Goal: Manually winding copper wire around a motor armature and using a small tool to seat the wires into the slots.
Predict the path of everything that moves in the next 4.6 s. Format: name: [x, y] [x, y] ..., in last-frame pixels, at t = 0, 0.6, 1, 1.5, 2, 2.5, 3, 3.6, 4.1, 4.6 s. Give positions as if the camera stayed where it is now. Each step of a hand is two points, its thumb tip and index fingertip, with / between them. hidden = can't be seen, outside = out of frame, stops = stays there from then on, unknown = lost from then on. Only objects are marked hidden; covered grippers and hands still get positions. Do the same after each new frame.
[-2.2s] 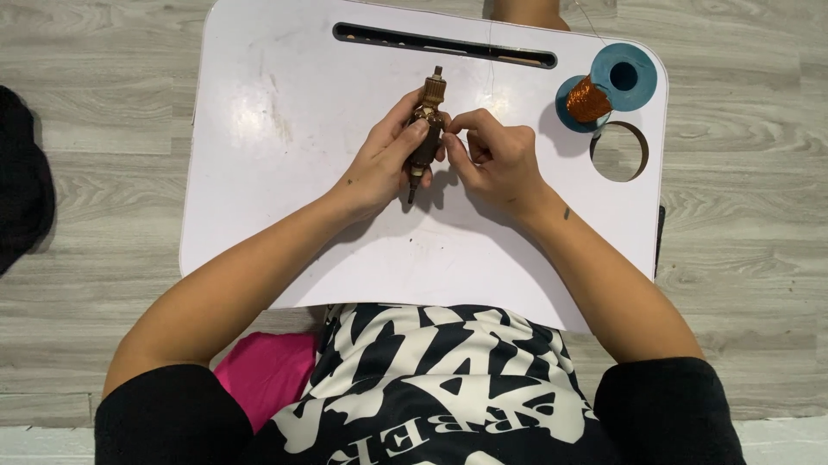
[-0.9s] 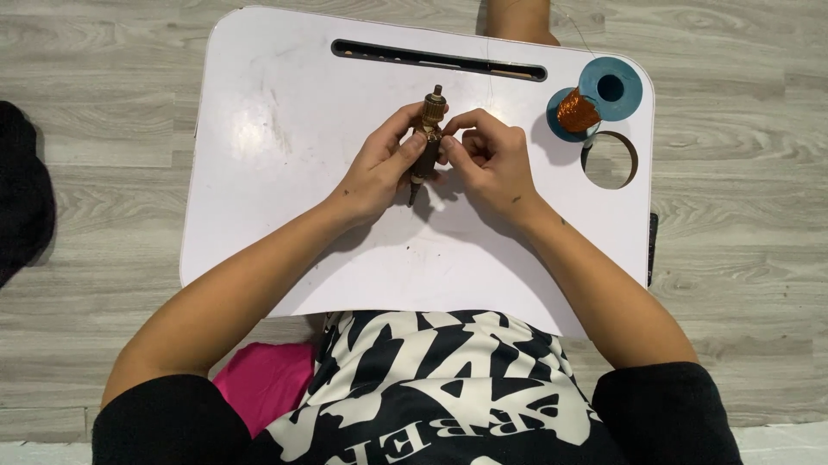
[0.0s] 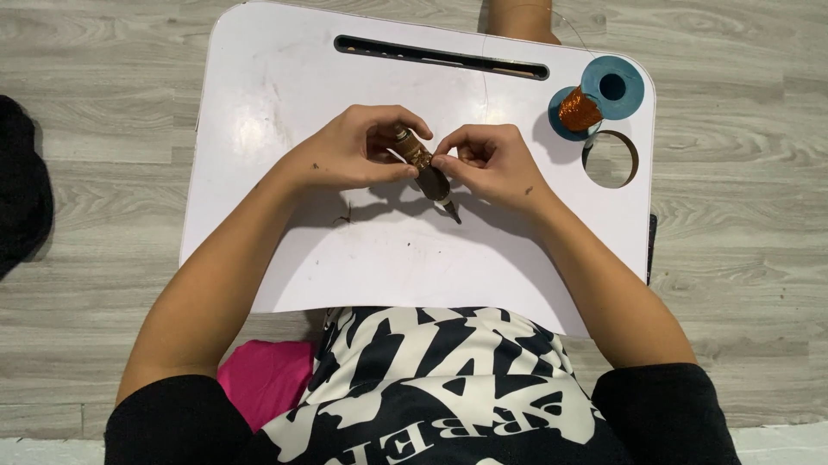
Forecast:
brown motor armature: [428, 176] [435, 179] [444, 167] [437, 96] [422, 135] [435, 148] [455, 170] [448, 133] [427, 113] [444, 161]
left hand: [412, 172]/[427, 141] [419, 183]/[432, 154] [423, 177]/[427, 142] [415, 105]/[405, 81] [412, 149]/[402, 121] [423, 160]/[420, 126] [441, 174]/[443, 158] [425, 143]/[434, 111] [408, 124]/[418, 101] [428, 168]/[434, 137]
right hand: [438, 163]/[436, 157] [450, 156]/[448, 154] [456, 132]/[447, 131] [425, 171]/[407, 156] [441, 145]/[430, 142] [457, 129]/[447, 128] [476, 118]/[463, 122] [445, 152]/[439, 151] [422, 175]/[421, 168] [473, 119]/[455, 124]

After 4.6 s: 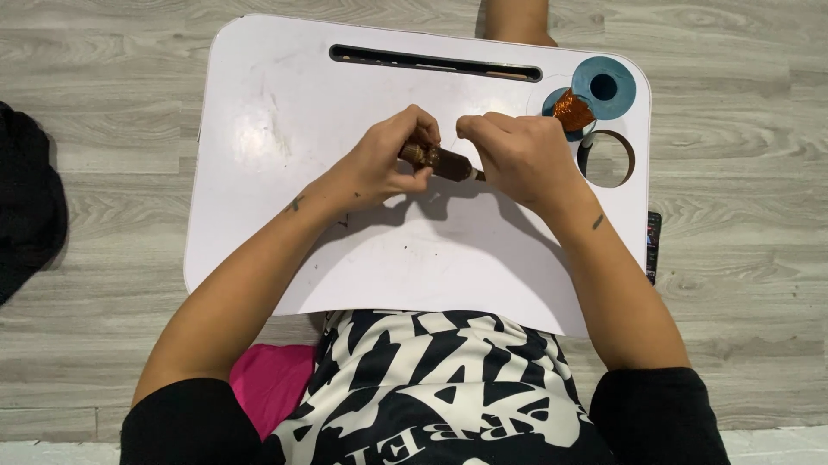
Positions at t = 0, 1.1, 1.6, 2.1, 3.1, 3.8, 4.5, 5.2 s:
brown motor armature: [445, 163] [431, 105] [428, 141] [442, 159] [443, 160] [451, 148] [494, 97] [476, 95]
left hand: [429, 170]/[435, 139] [418, 121]/[402, 111] [426, 155]/[419, 127] [435, 170]/[429, 137] [431, 172]/[441, 141] [435, 161]/[452, 99] [474, 100]/[487, 78] [487, 136]/[467, 78]
right hand: [473, 120]/[456, 126] [440, 165]/[437, 157] [457, 152]/[441, 141] [453, 136]/[446, 136] [458, 140]/[455, 136] [463, 137]/[463, 158] [520, 87]/[492, 116] [498, 93]/[478, 130]

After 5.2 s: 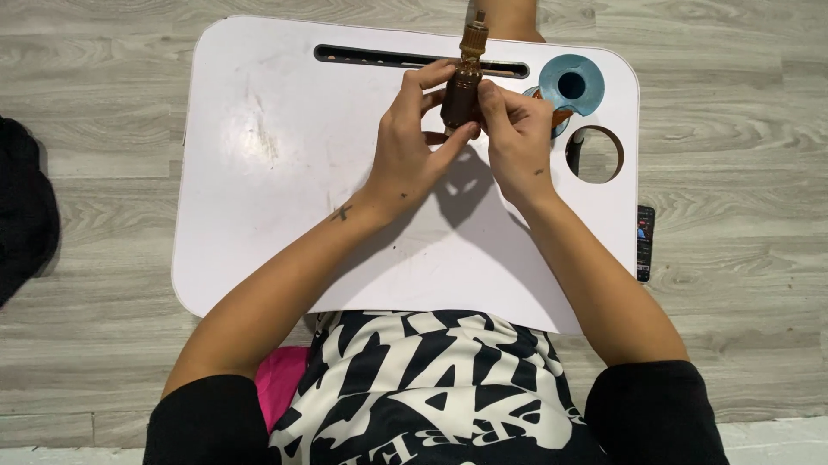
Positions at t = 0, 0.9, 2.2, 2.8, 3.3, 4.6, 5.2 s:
brown motor armature: [463, 88] [456, 87] [460, 88] [450, 81] [451, 85] [449, 92] [459, 104]
left hand: [476, 130]/[452, 70] [455, 125]/[442, 49] [454, 116]/[451, 70] [438, 104]/[446, 65] [442, 105]/[452, 72] [446, 117]/[455, 79] [444, 109]/[468, 99]
right hand: [485, 85]/[467, 125] [468, 99]/[485, 87] [467, 101]/[483, 100] [469, 96]/[479, 79] [465, 101]/[465, 88] [479, 107]/[485, 106] [474, 113]/[482, 103]

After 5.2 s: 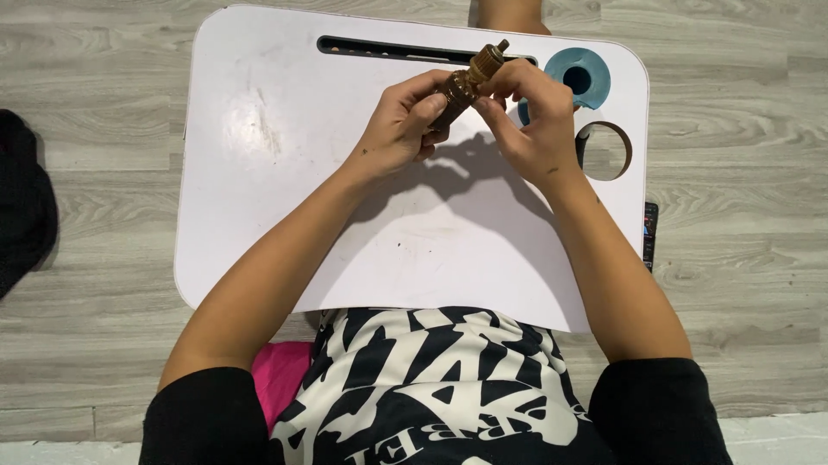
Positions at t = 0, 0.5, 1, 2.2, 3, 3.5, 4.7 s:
brown motor armature: [459, 93] [457, 92] [459, 89] [453, 82] [446, 87] [442, 84] [455, 92]
teal spool of copper wire: [571, 84] [571, 84] [571, 84] [571, 84] [571, 84] [548, 82] [542, 70]
left hand: [444, 97]/[469, 87] [438, 96]/[439, 39] [453, 107]/[461, 75] [445, 83]/[462, 102] [455, 95]/[458, 104] [432, 82]/[458, 101] [437, 91]/[452, 84]
right hand: [475, 102]/[484, 91] [470, 104]/[474, 98] [465, 103]/[479, 95] [467, 105]/[467, 98] [460, 104]/[463, 103] [462, 104]/[463, 110] [453, 106]/[464, 113]

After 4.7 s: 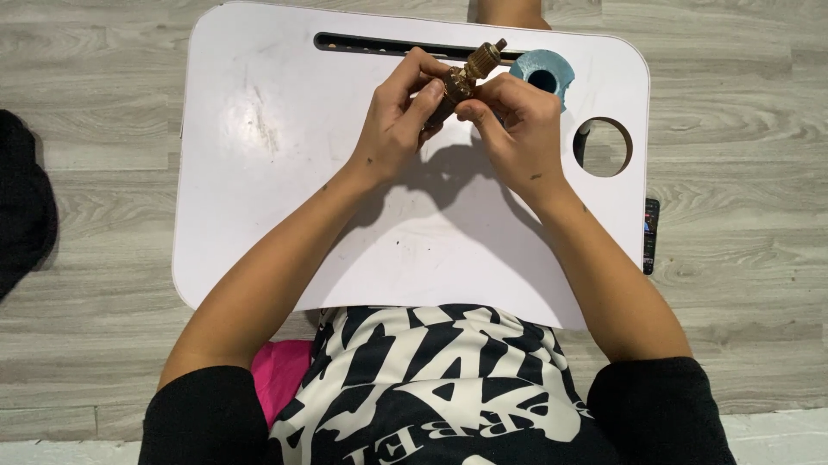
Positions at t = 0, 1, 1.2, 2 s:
brown motor armature: [455, 89] [466, 82] [473, 79] [455, 68]
left hand: [438, 88]/[453, 82] [468, 113]/[455, 66] [466, 109]/[457, 63] [458, 89]/[462, 55]
right hand: [453, 104]/[465, 111] [468, 91]/[517, 94] [470, 88]/[519, 94] [476, 88]/[501, 87]

